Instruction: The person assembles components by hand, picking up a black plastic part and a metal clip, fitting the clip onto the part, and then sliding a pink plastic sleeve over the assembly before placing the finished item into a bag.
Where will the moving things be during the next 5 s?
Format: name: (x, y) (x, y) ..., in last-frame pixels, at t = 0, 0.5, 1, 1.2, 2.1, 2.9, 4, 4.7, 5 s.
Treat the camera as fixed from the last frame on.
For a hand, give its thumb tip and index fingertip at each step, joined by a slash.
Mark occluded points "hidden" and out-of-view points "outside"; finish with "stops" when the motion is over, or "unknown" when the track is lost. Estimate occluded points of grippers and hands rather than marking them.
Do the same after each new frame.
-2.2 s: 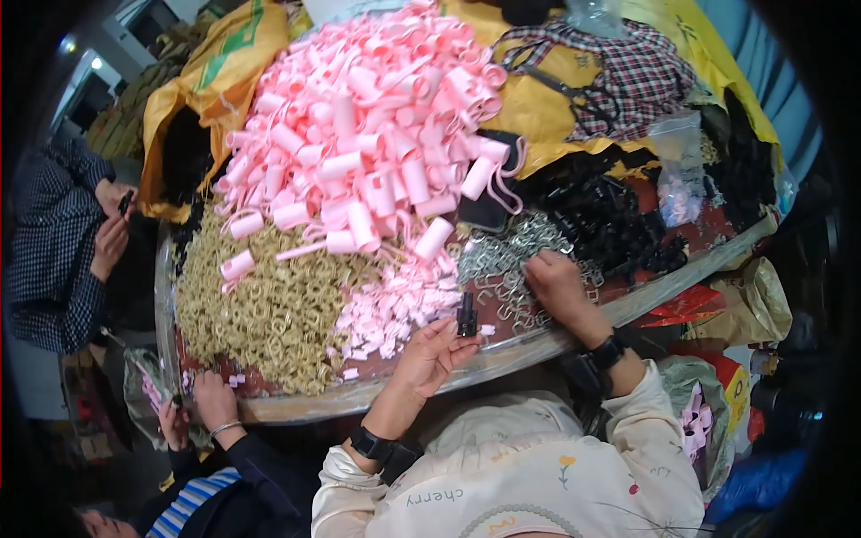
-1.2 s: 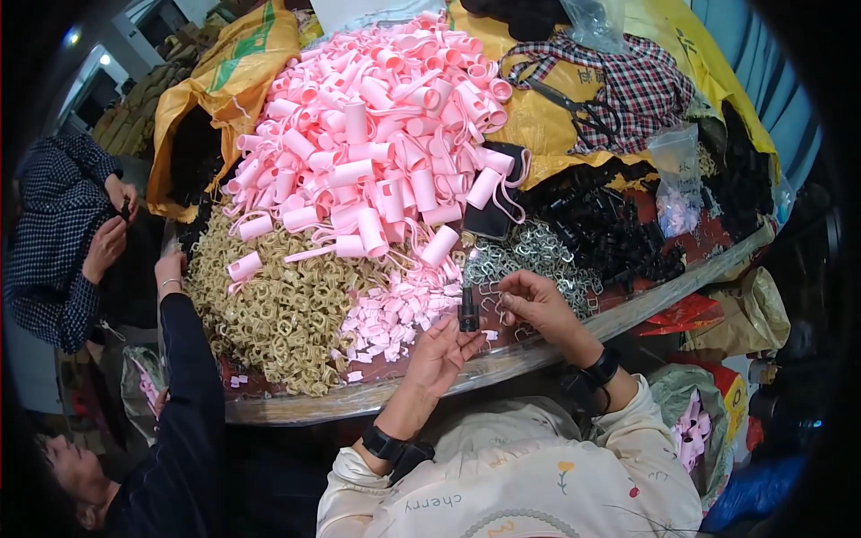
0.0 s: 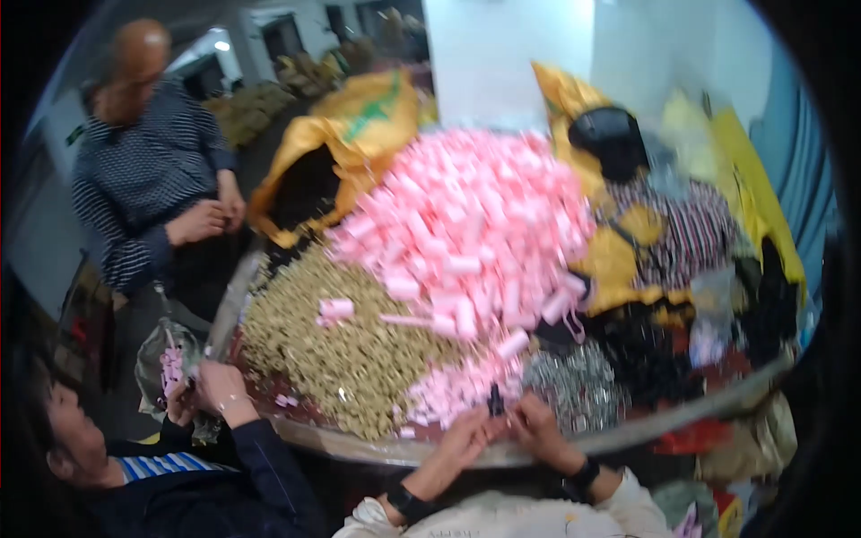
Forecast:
black plastic part: (495, 401) (501, 393) (495, 392) (497, 401) (487, 420) (483, 444) (430, 426) (411, 410) (456, 415)
metal clip: hidden hidden hidden hidden (493, 416) (483, 456) (434, 436) (412, 412) hidden
left hand: (482, 407)/(494, 407) (488, 402)/(499, 396) (485, 402)/(496, 394) (487, 410)/(497, 401) (474, 428)/(487, 419) (470, 454)/(483, 443) (428, 439)/(436, 428) (409, 421)/(416, 412) (446, 427)/(455, 418)
right hand: (513, 413)/(518, 410) (518, 409)/(523, 409) (521, 402)/(525, 405) (524, 403)/(529, 406) (501, 420)/(503, 418) (497, 458)/(494, 452) (460, 438)/(463, 430) (445, 393)/(441, 386) (465, 423)/(459, 418)

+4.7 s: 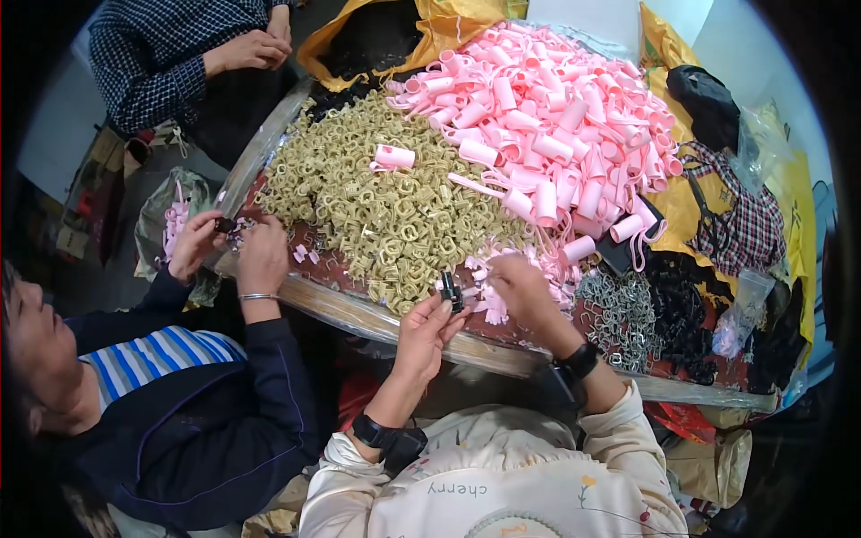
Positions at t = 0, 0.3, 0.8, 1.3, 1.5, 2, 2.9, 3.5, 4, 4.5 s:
black plastic part: (451, 292) (501, 309) (506, 306) (500, 298) (514, 305) (540, 322) (558, 338) (554, 301) (567, 328) (533, 285)
beige plastic ring: hidden (508, 320) (504, 319) (501, 312) (514, 318) (537, 333) (550, 346) (546, 312) (555, 338) (527, 291)
small pink button piece: hidden hidden hidden hidden (559, 318) (549, 343) (554, 350) hidden hidden hidden
left hand: (447, 304)/(456, 296) (489, 320)/(499, 312) (498, 320)/(501, 307) (500, 315)/(501, 299) (512, 325)/(513, 308) (530, 340)/(533, 327) (545, 348)/(555, 341) (541, 312)/(551, 300) (548, 340)/(558, 330) (525, 287)/(529, 280)
right hand: (494, 281)/(491, 271) (516, 319)/(511, 311) (546, 319)/(550, 310) (557, 319)/(558, 314) (560, 322)/(556, 319) (557, 346)/(554, 334) (554, 350)/(562, 340) (553, 322)/(561, 307) (560, 346)/(568, 330) (587, 255)/(583, 234)

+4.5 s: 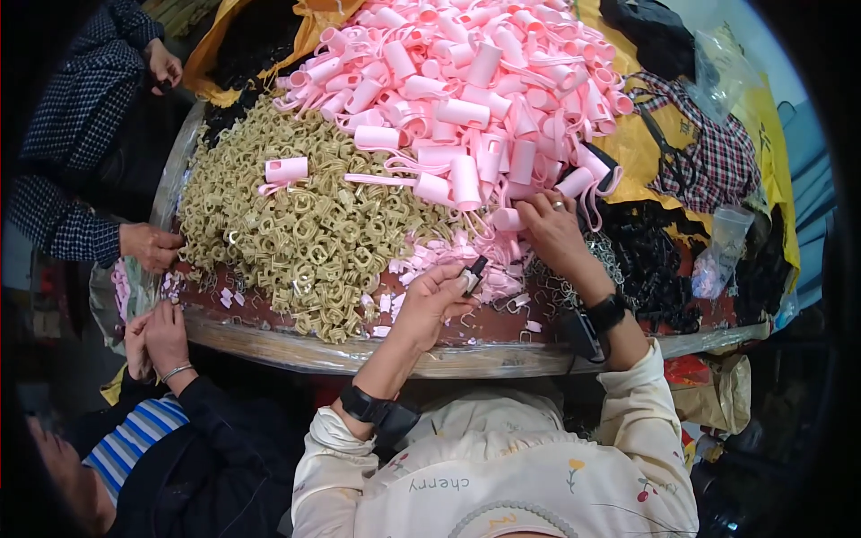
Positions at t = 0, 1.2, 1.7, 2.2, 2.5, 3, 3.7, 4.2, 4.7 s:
black plastic part: (474, 273) (507, 333) (553, 378) hidden hidden hidden hidden hidden hidden
beige plastic ring: (468, 281) (502, 333) hidden hidden hidden hidden hidden hidden hidden
pink plastic sleeve with strap: (509, 219) (524, 334) (563, 392) (662, 456) hidden hidden hidden hidden hidden
black plastic part: hidden hidden hidden hidden hidden (481, 273) (478, 308) (475, 321) (495, 323)
metal clip: hidden hidden hidden hidden hidden hidden hidden (510, 298) (520, 316)
left hand: (464, 279)/(469, 268) (505, 339)/(508, 320) (545, 366)/(546, 329) (617, 311)/(629, 287) (625, 286)/(629, 278) (495, 280)/(498, 267) (471, 312)/(481, 298) (494, 330)/(493, 317) (516, 326)/(513, 317)
right hand: (534, 223)/(524, 202) (531, 321)/(522, 314) (550, 416)/(547, 368) (657, 462)/(674, 453) (645, 391)/(665, 373) (555, 325)/(555, 315) (532, 311)/(535, 306) (521, 302)/(524, 296) (526, 317)/(522, 311)

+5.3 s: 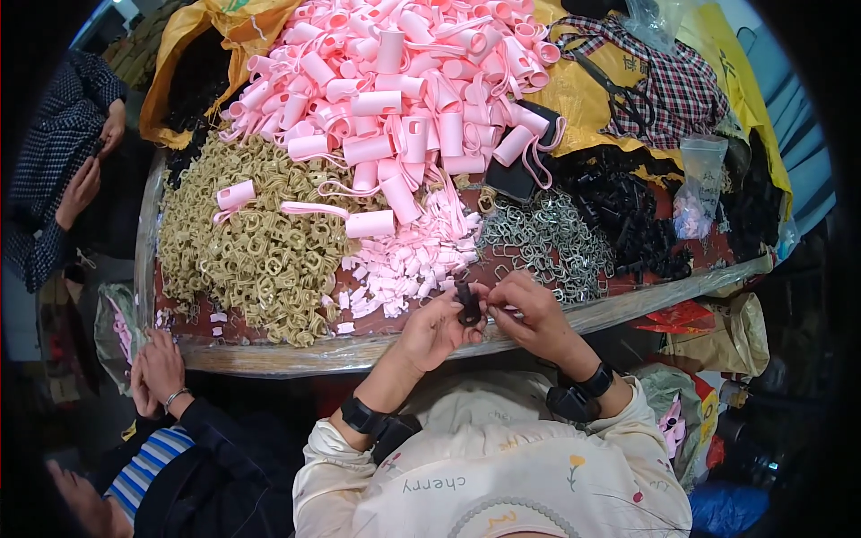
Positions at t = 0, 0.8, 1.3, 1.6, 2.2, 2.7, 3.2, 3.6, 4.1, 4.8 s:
black plastic part: (467, 303) (474, 327) (473, 305) (479, 299) (480, 289) (461, 292) (462, 303) (453, 311) (437, 323) (326, 328)
metal clip: hidden hidden hidden (542, 252) (500, 298) (475, 306) (466, 317) (454, 325) (438, 336) hidden
left hand: (471, 299)/(483, 290) (467, 329)/(473, 313) (458, 308)/(474, 302) (464, 305)/(479, 295) (458, 297)/(475, 285) (443, 299)/(462, 288) (445, 316)/(462, 302) (439, 325)/(455, 309) (427, 338)/(436, 321) (325, 342)/(330, 329)
right hand: (495, 311)/(497, 304) (483, 337)/(487, 332) (543, 263)/(543, 252) (547, 252)/(550, 249) (503, 285)/(498, 284) (479, 302)/(478, 299) (473, 307)/(476, 308) (466, 319)/(472, 316) (448, 338)/(453, 335) (364, 300)/(362, 294)

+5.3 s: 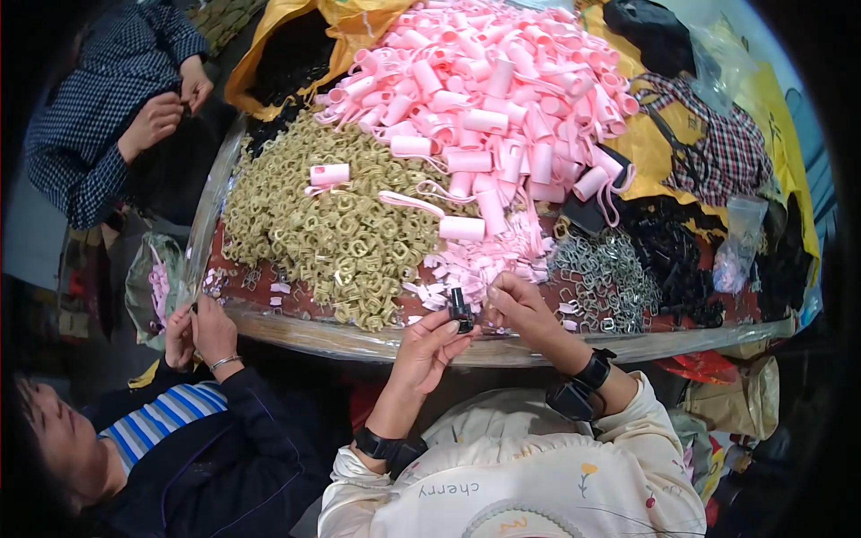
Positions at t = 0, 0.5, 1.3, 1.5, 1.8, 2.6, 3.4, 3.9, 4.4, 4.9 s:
black plastic part: (460, 311) (496, 311) (494, 310) (518, 303) (533, 303) (537, 318) (530, 289) (530, 310) (523, 301) (534, 317)
beige plastic ring: (490, 312) (499, 318) (492, 321) (517, 313) (532, 313) (534, 332) (519, 293) (522, 312) stops
small pink button piece: (569, 308) (569, 308) (565, 308) (562, 311) (558, 317) (543, 333) hidden hidden hidden hidden
pink plastic sleeve with strap: (591, 183) (591, 183) (591, 183) (591, 183) (591, 183) (591, 183) (596, 224) (551, 320) (542, 317) (572, 318)
left hand: (453, 325)/(462, 312) (487, 324)/(495, 314) (492, 324)/(496, 314) (515, 318)/(515, 305) (531, 318)/(531, 300) (528, 326)/(535, 322) (518, 296)/(522, 279) (523, 312)/(527, 297) (520, 307)/(528, 297) (523, 322)/(527, 305)
right hand: (489, 297)/(491, 302) (508, 313)/(506, 314) (562, 321)/(565, 308) (568, 313)/(565, 302) (547, 331)/(546, 326) (542, 332)/(550, 317) (597, 238)/(600, 206) (548, 328)/(536, 290) (536, 314)/(528, 284) (588, 278)/(567, 264)

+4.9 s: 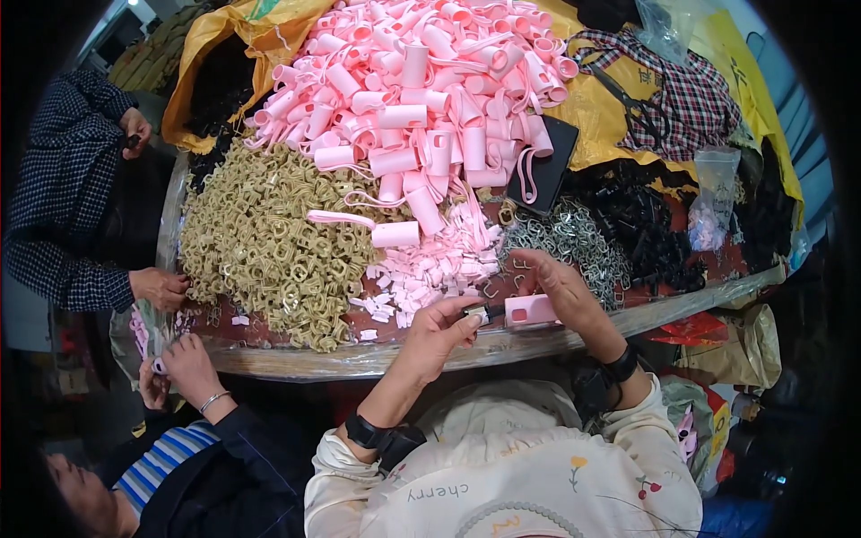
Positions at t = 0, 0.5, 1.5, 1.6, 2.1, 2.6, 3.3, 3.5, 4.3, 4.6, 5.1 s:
black plastic part: (490, 313) (487, 324) (496, 332) (496, 332) (509, 338) (536, 337) hidden hidden hidden hidden hidden
beige plastic ring: (476, 316) (481, 325) (493, 333) (492, 333) (505, 339) hidden hidden hidden hidden hidden hidden
pink plastic sleeve with strap: (530, 311) (516, 322) (526, 339) (525, 339) (540, 345) (555, 355) (563, 349) (614, 370) hidden hidden hidden
black plastic part: hidden hidden hidden hidden hidden hidden hidden hidden (638, 262) (556, 290) (430, 314)
left hand: (477, 321)/(481, 302) (487, 330)/(488, 315) (498, 332)/(500, 319) (499, 332)/(501, 320) (510, 335)/(514, 314) (542, 356)/(544, 315) (553, 344)/(552, 309) (569, 364)/(580, 337) (633, 274)/(645, 258) (552, 283)/(550, 272) (414, 306)/(420, 294)
right hand: (539, 268)/(517, 253) (526, 280)/(502, 279) (549, 296)/(518, 304) (549, 297)/(519, 303) (555, 339)/(521, 302) (567, 388)/(539, 318) (590, 356)/(553, 326) (631, 376)/(598, 352) (607, 357)/(621, 342) (561, 354)/(570, 332) (517, 294)/(516, 288)

